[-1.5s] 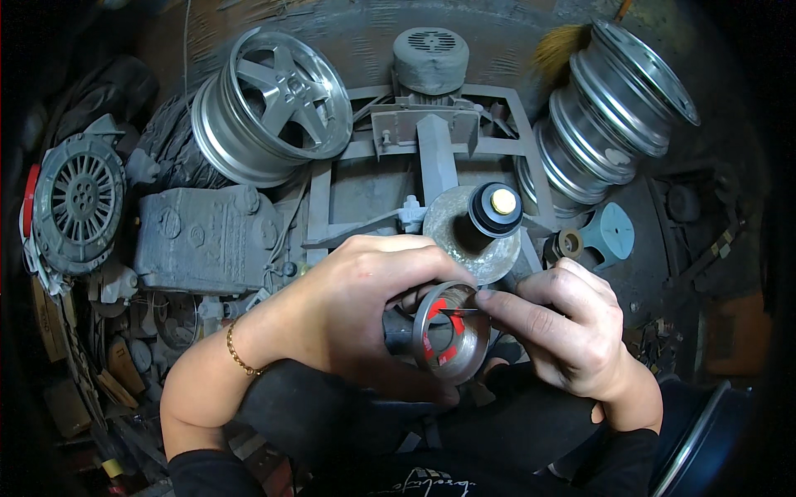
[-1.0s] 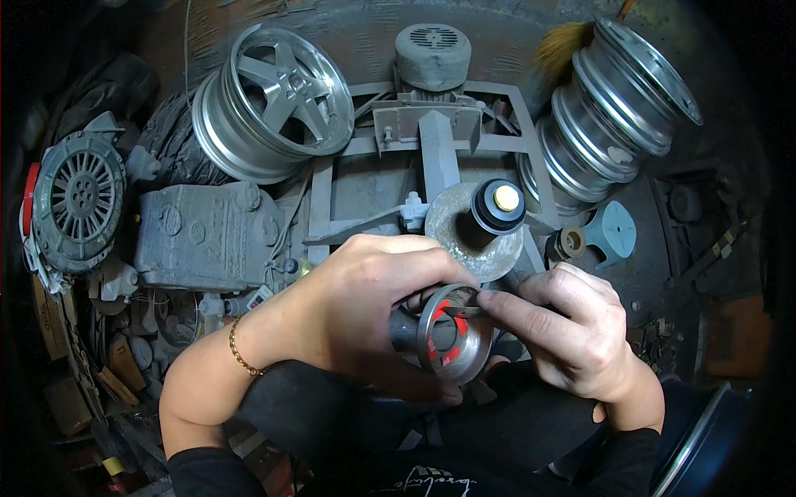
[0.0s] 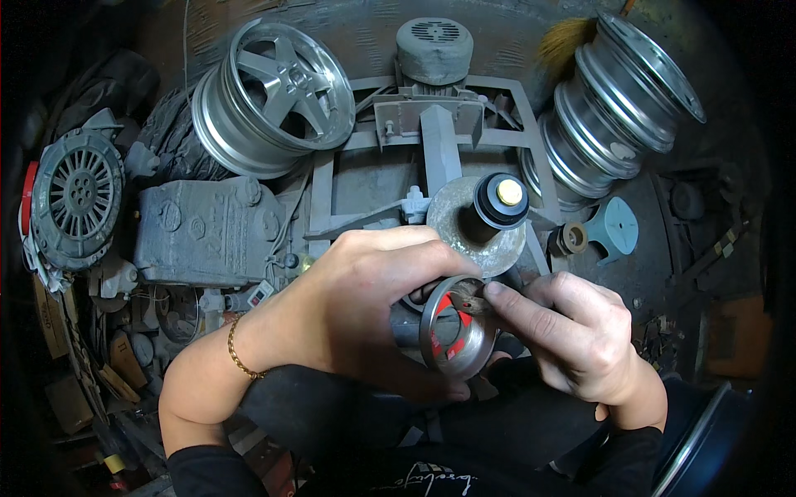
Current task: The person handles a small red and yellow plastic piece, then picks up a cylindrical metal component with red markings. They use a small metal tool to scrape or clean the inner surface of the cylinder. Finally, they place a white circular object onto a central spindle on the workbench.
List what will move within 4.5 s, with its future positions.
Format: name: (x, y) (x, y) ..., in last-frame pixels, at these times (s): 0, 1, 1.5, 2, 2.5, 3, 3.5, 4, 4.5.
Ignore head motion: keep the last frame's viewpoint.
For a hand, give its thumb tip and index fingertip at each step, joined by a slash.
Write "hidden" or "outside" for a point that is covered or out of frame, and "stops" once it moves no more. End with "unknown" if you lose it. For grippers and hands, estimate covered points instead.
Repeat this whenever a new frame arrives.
metal center cap with red tape inside: (454, 327) (449, 326) (448, 332) (447, 333) (446, 327) (446, 321) (447, 325) (444, 324) (442, 314)
left hand: (450, 390)/(482, 280) (441, 392)/(473, 284) (438, 396)/(473, 290) (439, 395)/(471, 290) (450, 386)/(474, 279) (446, 386)/(467, 272) (449, 389)/(472, 278) (448, 384)/(466, 276) (458, 374)/(461, 260)
right hand: (519, 334)/(494, 288) (510, 333)/(496, 292) (515, 348)/(488, 294) (518, 343)/(486, 295) (508, 338)/(484, 294) (512, 330)/(499, 285) (506, 336)/(491, 289) (510, 337)/(485, 286) (502, 336)/(479, 283)

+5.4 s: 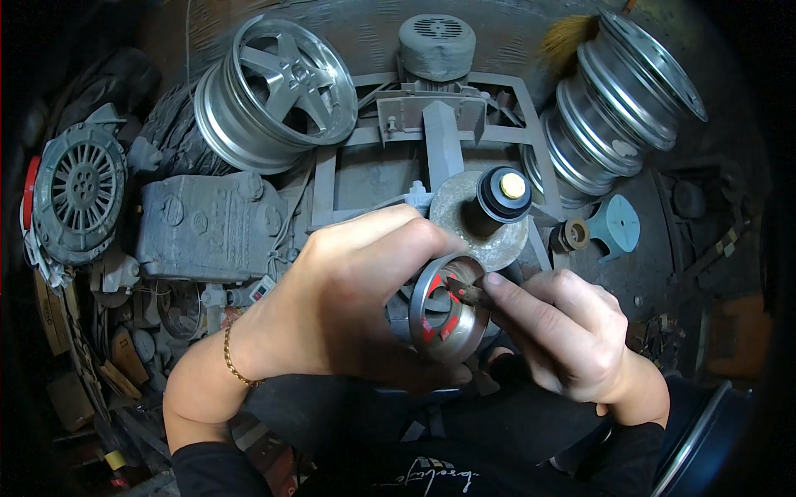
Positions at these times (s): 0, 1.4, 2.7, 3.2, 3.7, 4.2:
metal center cap with red tape inside: (446, 308) (446, 312) (446, 311) (444, 298) (472, 302) (466, 288)
small flat metal blade: (468, 293) (462, 295) (463, 297) (541, 237) hidden hidden
left hand: (456, 371)/(465, 252) (451, 376)/(462, 262) (458, 369)/(460, 253) (454, 355)/(455, 239) (455, 355)/(506, 242) (451, 345)/(479, 240)
right hand: (511, 328)/(493, 276) (513, 334)/(492, 278) (506, 330)/(489, 279) (552, 295)/(544, 247) (500, 303)/(504, 282) (501, 283)/(497, 278)

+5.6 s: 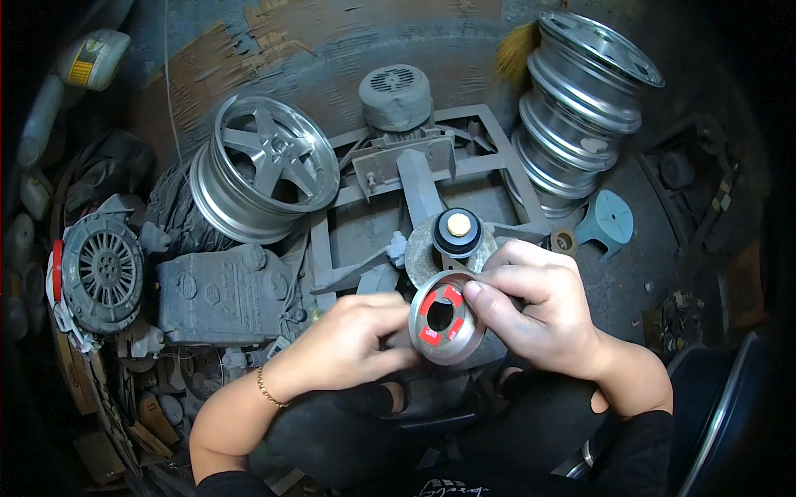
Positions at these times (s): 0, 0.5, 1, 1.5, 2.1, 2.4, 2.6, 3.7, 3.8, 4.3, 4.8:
metal center cap with red tape inside: (446, 318) (412, 320) (407, 327) (408, 327) (407, 322) (405, 323) (402, 322) (452, 234) (452, 235) (455, 237) (460, 234)
small flat metal blade: (458, 268) (469, 243) (433, 307) (430, 309) (428, 306) (434, 316) (476, 269) hidden hidden hidden hidden
left hand: (412, 365)/(422, 320) (427, 372)/(413, 263) (425, 370)/(413, 270) (424, 368)/(415, 274) (427, 369)/(411, 268) (425, 370)/(410, 271) (418, 370)/(405, 272) (469, 267)/(451, 203) (470, 270)/(451, 205) (475, 268)/(446, 206) (477, 258)/(453, 203)
right hand: (472, 294)/(477, 294) (490, 273)/(478, 255) (485, 334)/(445, 297) (489, 334)/(445, 299) (483, 328)/(444, 293) (484, 325)/(452, 297) (514, 284)/(487, 252) (504, 381)/(481, 359) (503, 382)/(484, 362) (477, 373)/(489, 358) (491, 379)/(470, 360)

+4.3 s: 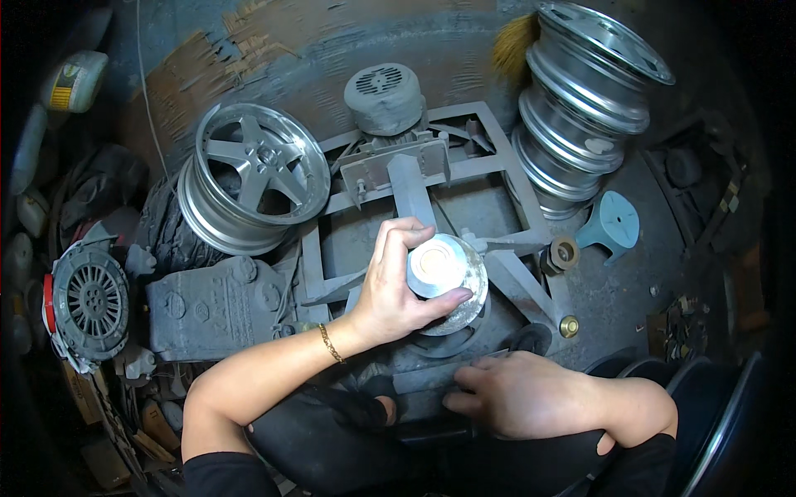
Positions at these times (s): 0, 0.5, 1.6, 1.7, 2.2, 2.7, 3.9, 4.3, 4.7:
metal center cap with red tape inside: (438, 266) (443, 262) (340, 221) (340, 222) (362, 228) (430, 264) (442, 266) stops
small flat metal blade: hidden hidden (449, 218) (448, 219) (470, 207) (513, 196) (467, 227) stops
left hand: (461, 298)/(427, 232) (463, 287)/(435, 228) (309, 205)/(354, 175) (309, 206)/(353, 175) (337, 207)/(380, 191) (456, 296)/(431, 217) (465, 287)/(445, 232) stops
right hand: (455, 414)/(471, 395) (473, 416)/(451, 395) (447, 271)/(455, 242) (448, 270)/(458, 250) (452, 268)/(458, 248) (506, 241)/(511, 210) (468, 277)/(467, 252) stops

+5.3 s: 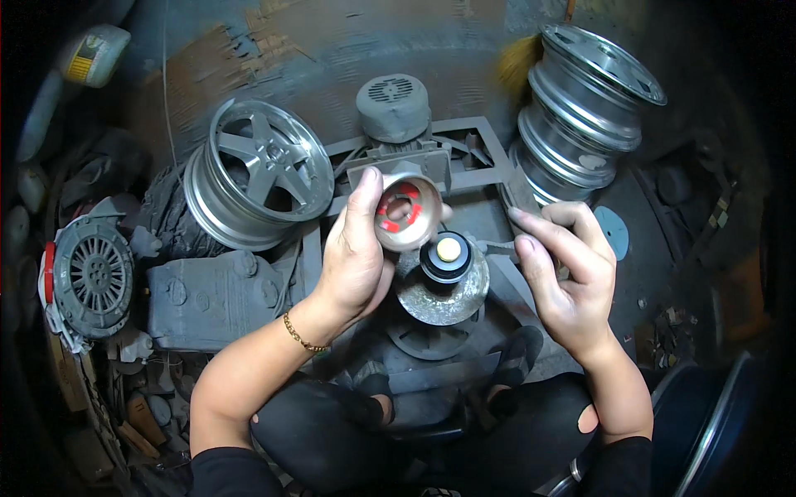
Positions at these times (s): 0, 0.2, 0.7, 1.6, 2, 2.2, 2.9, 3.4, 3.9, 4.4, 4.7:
metal center cap with red tape inside: (407, 211) (421, 256) (418, 311) (442, 315) (438, 325) (440, 321) (438, 320) (428, 323) (432, 321) (428, 316) (427, 315)
small flat metal blade: (509, 199) (505, 203) (445, 255) (477, 270) (473, 279) (473, 272) (464, 266) (466, 271) (454, 271) (456, 261) (458, 257)
left hand: (363, 167)/(426, 185) (371, 192)/(435, 220) (361, 232)/(416, 265) (412, 322)/(442, 262) (420, 315)/(450, 272) (417, 310)/(449, 262) (417, 322)/(439, 265) (422, 324)/(438, 262) (417, 320)/(451, 277) (408, 286)/(451, 270) (408, 284)/(449, 265)
right hand: (517, 243)/(519, 213) (495, 268)/(503, 225) (459, 325)/(463, 289) (480, 325)/(481, 315) (468, 345)/(479, 320) (472, 336)/(483, 314) (475, 338)/(479, 309) (471, 333)/(470, 308) (467, 314)/(468, 304) (459, 304)/(468, 295) (469, 299)/(473, 294)

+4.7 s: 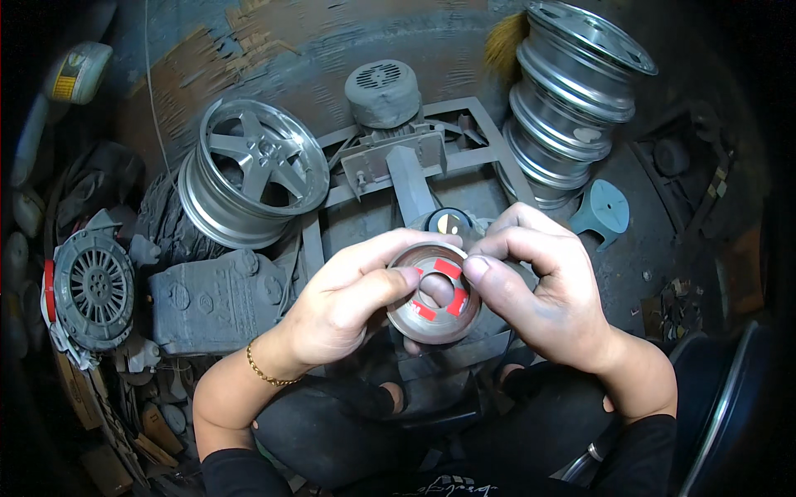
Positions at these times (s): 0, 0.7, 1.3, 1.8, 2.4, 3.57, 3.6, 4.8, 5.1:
metal center cap with red tape inside: (434, 292) (425, 218) (444, 232) (447, 232) (448, 231) (449, 232) (449, 232) (451, 225) (319, 142)
small flat metal blade: (461, 230) (488, 158) (478, 195) (477, 194) (470, 191) (463, 186) (463, 186) (481, 185) (542, 132)
left hand: (412, 261)/(452, 240) (444, 260)/(422, 182) (467, 269)/(436, 201) (453, 273)/(442, 199) (465, 269)/(434, 210) (471, 262)/(428, 211) (471, 262)/(429, 211) (468, 255)/(438, 199) (275, 134)/(320, 130)
right hand: (476, 272)/(479, 267) (516, 172)/(510, 156) (472, 248)/(482, 217) (475, 253)/(476, 211) (479, 251)/(469, 208) (483, 240)/(466, 203) (483, 241)/(467, 203) (480, 241)/(479, 205) (552, 181)/(536, 156)

